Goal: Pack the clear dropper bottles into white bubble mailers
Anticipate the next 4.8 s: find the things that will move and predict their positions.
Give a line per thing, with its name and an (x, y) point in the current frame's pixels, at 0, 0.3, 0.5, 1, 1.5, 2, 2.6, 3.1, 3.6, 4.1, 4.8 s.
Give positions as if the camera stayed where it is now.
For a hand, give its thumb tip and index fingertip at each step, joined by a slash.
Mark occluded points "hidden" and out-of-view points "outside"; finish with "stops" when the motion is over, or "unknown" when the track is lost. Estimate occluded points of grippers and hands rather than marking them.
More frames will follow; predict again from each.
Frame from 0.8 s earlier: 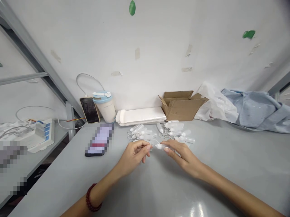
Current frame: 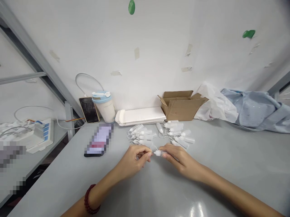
clear dropper bottle: (162, 154) (162, 155) (162, 155) (163, 154) (162, 154) (146, 144) (148, 149) hidden hidden hidden hidden
clear dropper bottle: (186, 133) (186, 133) (186, 133) (186, 133) (186, 133) (185, 133) (184, 134) (174, 138) (166, 148) (165, 151) (165, 151)
left hand: (152, 153)/(152, 160) (152, 155)/(152, 164) (152, 155)/(153, 163) (152, 152)/(153, 158) (152, 153)/(152, 158) (140, 136)/(139, 141) (137, 134)/(137, 138) (146, 142)/(147, 143) (152, 148)/(154, 155) (153, 147)/(157, 153) (154, 148)/(155, 157)
right hand: (163, 154)/(158, 156) (163, 156)/(157, 158) (162, 155)/(157, 158) (163, 154)/(159, 161) (161, 156)/(156, 153) (193, 132)/(183, 133) (193, 134)/(185, 137) (173, 137)/(168, 138) (167, 147)/(163, 151) (165, 149)/(160, 154) (165, 149)/(159, 153)

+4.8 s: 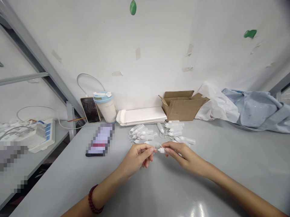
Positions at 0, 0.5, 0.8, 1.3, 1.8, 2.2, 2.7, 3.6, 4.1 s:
clear dropper bottle: (166, 151) (168, 156) (167, 161) (166, 159) (167, 155) (153, 141) (148, 139) stops
clear dropper bottle: hidden hidden hidden hidden hidden hidden (177, 148) (169, 149) (168, 154)
left hand: (155, 148)/(156, 157) (159, 156)/(157, 166) (159, 162)/(157, 171) (158, 159)/(156, 168) (157, 156)/(158, 159) (144, 139)/(144, 145) (139, 138)/(138, 142) (154, 153)/(155, 155) (154, 150)/(157, 158)
right hand: (166, 149)/(160, 153) (166, 153)/(163, 162) (165, 157)/(163, 165) (164, 156)/(161, 165) (165, 152)/(160, 157) (172, 141)/(171, 137) (176, 149)/(177, 148) (169, 152)/(165, 149) (168, 157)/(162, 152)

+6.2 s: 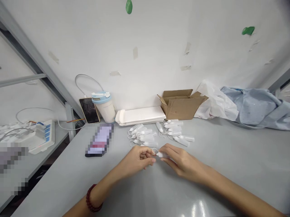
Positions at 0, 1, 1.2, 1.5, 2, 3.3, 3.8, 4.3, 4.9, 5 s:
clear dropper bottle: (165, 156) (146, 139) (147, 139) (147, 139) hidden hidden hidden hidden hidden hidden
clear dropper bottle: (182, 142) (180, 142) (175, 144) (168, 146) (168, 148) (167, 149) (166, 150) (165, 153) stops
left hand: (157, 160)/(156, 160) (137, 138)/(132, 148) (141, 139)/(138, 148) (153, 151)/(154, 149) (150, 145)/(151, 154) (152, 149)/(154, 157) (152, 150)/(154, 156) (154, 155)/(156, 162) (156, 156)/(156, 164) (156, 156)/(158, 161)
right hand: (164, 159)/(158, 155) (181, 144)/(183, 144) (177, 146)/(177, 148) (169, 148)/(166, 150) (169, 151)/(165, 151) (166, 152)/(162, 150) (165, 153)/(162, 151) (164, 157)/(160, 153) stops

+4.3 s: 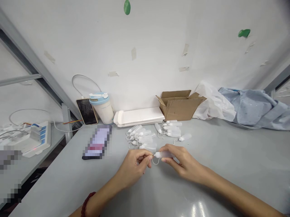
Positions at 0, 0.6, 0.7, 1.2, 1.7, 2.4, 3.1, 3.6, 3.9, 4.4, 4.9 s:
clear dropper bottle: (164, 155) (164, 156) (164, 154) (163, 155) (153, 145) (137, 129) stops
clear dropper bottle: (158, 128) (158, 128) (158, 128) (158, 128) (158, 128) (158, 128) (159, 134) (160, 166) (159, 160) (163, 160) (163, 158)
left hand: (153, 156)/(155, 164) (155, 158)/(155, 166) (155, 158)/(157, 163) (154, 157)/(154, 164) (144, 142)/(144, 147) (131, 131)/(131, 138) (132, 133)/(132, 131) (162, 165)/(163, 163) (153, 151)/(155, 159) (148, 145)/(150, 146) (152, 150)/(158, 150)
right hand: (163, 158)/(159, 154) (164, 159)/(159, 156) (164, 158)/(159, 155) (163, 157)/(158, 154) (161, 157)/(156, 143) (162, 145)/(160, 140) (169, 140)/(166, 142) (165, 158)/(165, 161) (160, 168)/(154, 146) (159, 159)/(158, 154) (159, 161)/(155, 156)

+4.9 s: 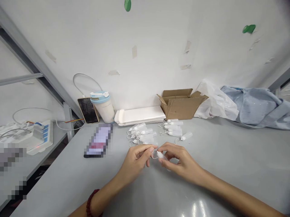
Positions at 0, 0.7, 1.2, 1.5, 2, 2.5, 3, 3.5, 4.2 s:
clear dropper bottle: (164, 157) (165, 155) (165, 155) (164, 157) (164, 161) (165, 157) (164, 160) (145, 139) (147, 138)
clear dropper bottle: (186, 136) (186, 136) (186, 136) (186, 136) (186, 136) (186, 136) (186, 136) (185, 137) (175, 144)
left hand: (153, 148)/(159, 149) (153, 150)/(156, 158) (151, 148)/(153, 159) (154, 151)/(152, 161) (155, 156)/(154, 166) (151, 146)/(154, 157) (157, 156)/(155, 165) (136, 133)/(134, 140) (144, 139)/(144, 144)
right hand: (160, 160)/(156, 155) (161, 157)/(155, 153) (164, 158)/(154, 151) (164, 160)/(153, 153) (163, 164)/(153, 160) (163, 161)/(153, 155) (162, 164)/(154, 160) (192, 137)/(179, 137) (181, 145)/(173, 146)

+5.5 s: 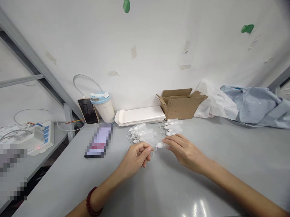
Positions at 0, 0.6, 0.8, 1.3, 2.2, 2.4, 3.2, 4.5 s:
clear dropper bottle: (164, 145) (163, 147) (163, 146) (164, 148) (163, 151) (163, 152) (146, 135) hidden
clear dropper bottle: (173, 132) (173, 132) (173, 132) (173, 132) (173, 132) (173, 132) (173, 134) (164, 136)
left hand: (152, 147)/(152, 154) (152, 147)/(150, 157) (152, 147)/(151, 156) (153, 149)/(151, 159) (155, 152)/(154, 161) (155, 152)/(154, 161) (137, 132)/(137, 137) (144, 138)/(147, 135)
right hand: (169, 145)/(162, 144) (170, 147)/(162, 146) (170, 147)/(162, 144) (172, 147)/(162, 146) (171, 154)/(159, 150) (170, 154)/(160, 151) (175, 131)/(170, 126) (172, 139)/(167, 135)

